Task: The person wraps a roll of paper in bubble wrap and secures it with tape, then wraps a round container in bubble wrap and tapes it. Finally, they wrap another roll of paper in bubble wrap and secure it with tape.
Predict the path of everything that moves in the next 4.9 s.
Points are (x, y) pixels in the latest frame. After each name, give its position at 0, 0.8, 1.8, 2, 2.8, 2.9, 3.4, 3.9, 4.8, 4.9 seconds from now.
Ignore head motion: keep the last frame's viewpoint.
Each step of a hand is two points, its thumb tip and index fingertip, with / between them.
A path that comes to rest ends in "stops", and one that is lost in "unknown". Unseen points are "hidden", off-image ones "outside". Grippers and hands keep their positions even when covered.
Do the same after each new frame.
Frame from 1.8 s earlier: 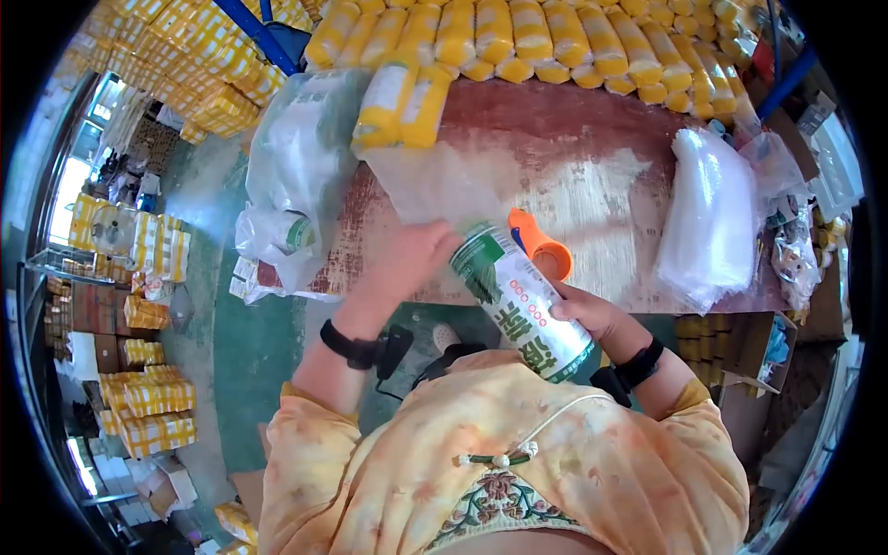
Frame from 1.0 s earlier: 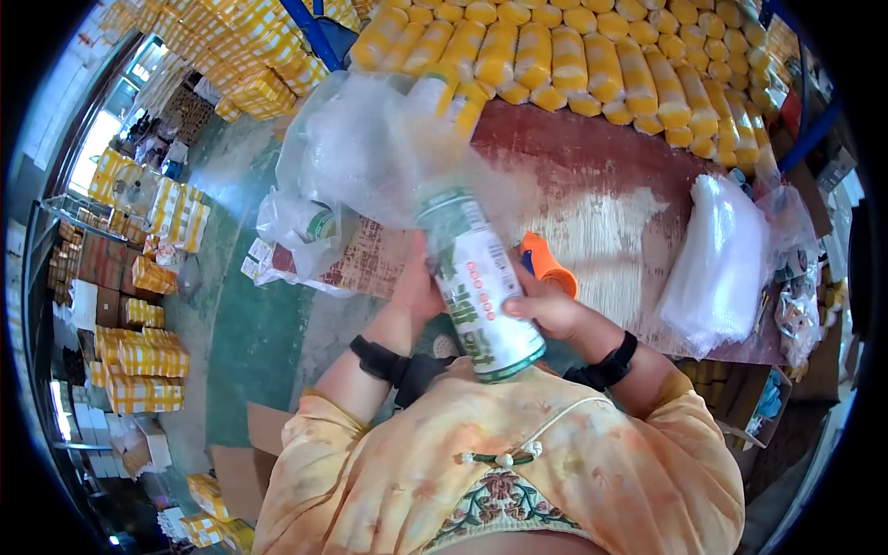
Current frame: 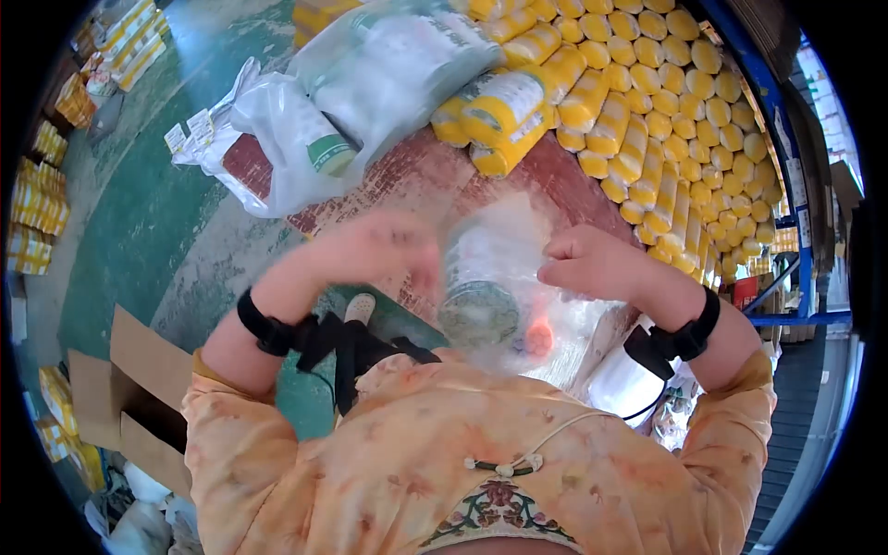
green and white labeled canister: (486, 277) (457, 261) (443, 255) (445, 252) (452, 249) (457, 243) (461, 247) (448, 252) (453, 265) (452, 254)
clear bubble wrap sheet: (488, 271) (457, 259) (445, 247) (447, 247) (455, 250) (460, 244) (462, 246) (448, 251) (454, 264) (453, 253)
blue and orange tape dispenser: (536, 333) (536, 333) (536, 333) (536, 333) (536, 333) (533, 316) (540, 308) (507, 313) (489, 338) (498, 321)
left hand: (430, 272)/(444, 276) (437, 254)/(436, 256) (380, 230)/(389, 215) (382, 242)/(402, 210) (436, 267)/(480, 254) (435, 267)/(487, 246) (452, 258)/(490, 254) (456, 268)/(491, 259) (459, 272)/(481, 237) (458, 260)/(480, 224)
right hand: (546, 270)/(574, 274) (492, 253)/(498, 239) (495, 247)/(493, 246) (495, 254)/(495, 247) (543, 333)/(555, 331) (525, 338)/(537, 338) (543, 334)/(541, 327) (517, 312)/(502, 324) (499, 338)/(484, 350) (510, 319)/(492, 333)

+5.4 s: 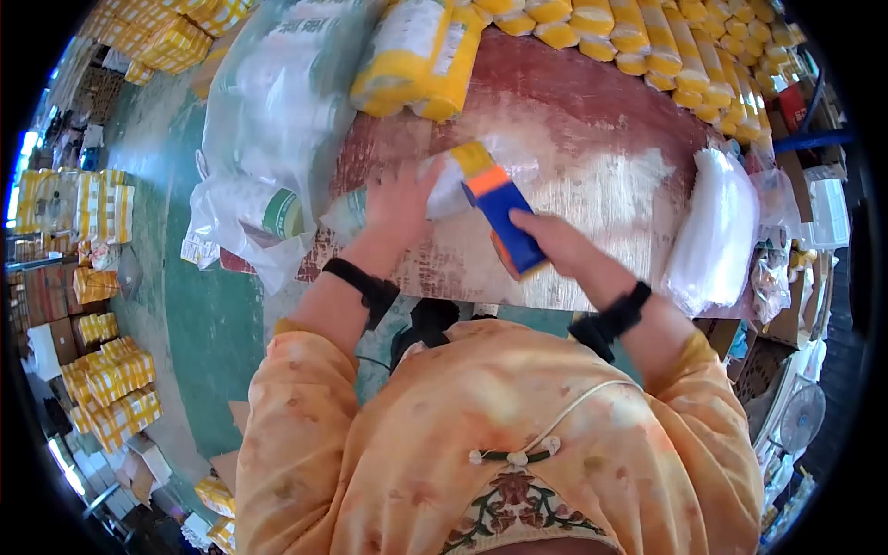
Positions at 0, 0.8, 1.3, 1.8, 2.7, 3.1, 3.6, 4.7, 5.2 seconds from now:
green and white labeled canister: (420, 189) (414, 191) (402, 172) (416, 193) (437, 201) (519, 180) (502, 179) (469, 174) (461, 196)
clear bubble wrap sheet: (423, 187) (418, 190) (405, 171) (419, 191) (440, 199) (518, 185) (502, 179) (469, 174) (461, 196)
blue and orange tape dispenser: (506, 221) (512, 234) (480, 229) (497, 253) (576, 274) (618, 290) (540, 275) (480, 238) (523, 270)
left hand: (428, 221)/(436, 160) (427, 224)/(438, 174) (414, 196)/(415, 138) (427, 221)/(421, 157) (452, 217)/(442, 156) (497, 246)/(507, 196) (473, 220)/(471, 182) (475, 210)/(448, 141) (462, 225)/(455, 184)
right hand: (513, 214)/(501, 235) (502, 209)/(491, 234) (503, 203)/(491, 224) (503, 242)/(494, 260) (583, 263)/(566, 276) (610, 277)/(594, 284) (531, 267)/(526, 276) (483, 257)/(498, 256) (516, 277)/(529, 279)

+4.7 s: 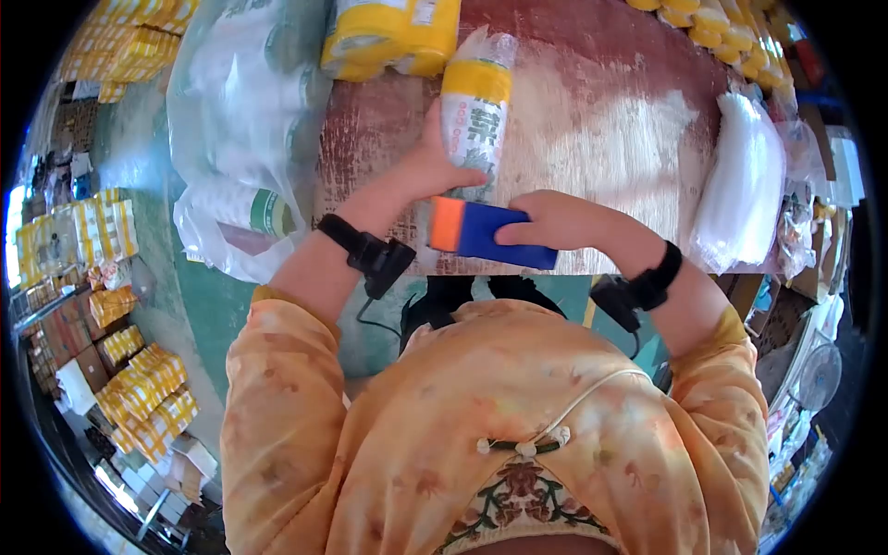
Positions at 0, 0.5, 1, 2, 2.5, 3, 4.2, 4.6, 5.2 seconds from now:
green and white labeled canister: (472, 136) (465, 163) (419, 215) (430, 216) (468, 195) (431, 182) hidden (395, 186) (391, 178)
clear bubble wrap sheet: (472, 136) (465, 163) (419, 212) (430, 216) (468, 195) (431, 179) hidden (395, 183) (391, 178)
blue and orange tape dispenser: (493, 233) (536, 249) (465, 305) (513, 292) (535, 283) (463, 287) (478, 273) (471, 266) (538, 178)
left hand: (483, 178)/(442, 99) (470, 198)/(456, 148) (420, 230)/(383, 177) (450, 235)/(385, 173) (467, 210)/(424, 169) (441, 212)/(395, 136) unknown
right hand: (498, 239)/(515, 231) (538, 253)/(551, 249) (462, 309)/(483, 291) (508, 292)/(512, 280) (539, 286)/(553, 277) (454, 287)/(468, 272) (482, 276)/(497, 263) (458, 259)/(479, 254) (545, 185)/(549, 166)

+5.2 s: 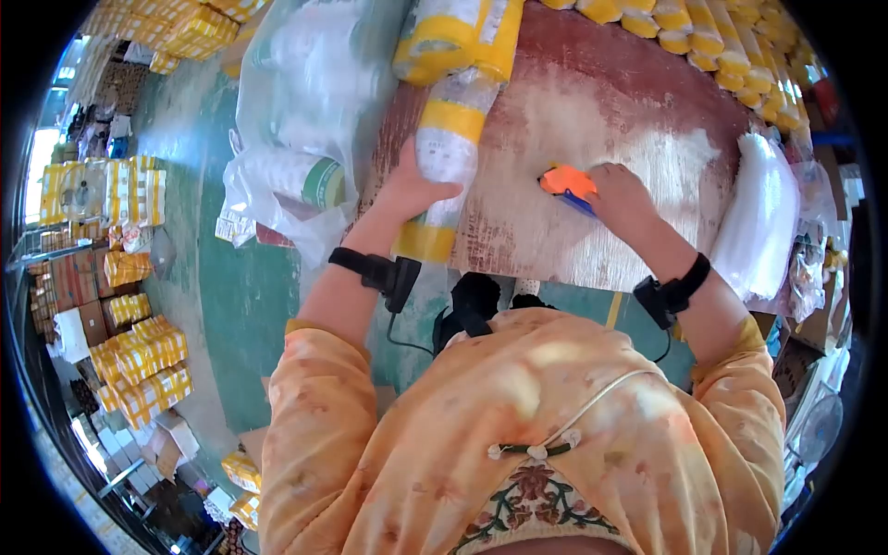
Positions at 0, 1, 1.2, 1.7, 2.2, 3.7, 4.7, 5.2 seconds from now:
green and white labeled canister: (441, 173) (544, 202) (546, 211) (539, 224) (527, 225) (533, 210) (552, 142) (549, 149)
clear bubble wrap sheet: (441, 173) (553, 215) (551, 218) (543, 227) (530, 229) (534, 213) (552, 142) (549, 149)
blue and orange tape dispenser: (573, 189) (660, 200) (660, 200) (660, 200) hidden (591, 211) (653, 190) (624, 169)
left hand: (452, 188)/(412, 137) (529, 256)/(517, 170) (523, 230)/(529, 195) (521, 229)/(531, 205) (507, 233)/(520, 204) (539, 249)/(538, 198) (591, 91)/(575, 55) (541, 179)/(541, 125)
right hand: (579, 194)/(584, 179) (568, 255)/(584, 171) (571, 244)/(585, 187) (552, 210)/(558, 190) (540, 190)/(556, 174) (656, 184)/(624, 189) (682, 192)/(656, 186) (643, 160)/(622, 156)

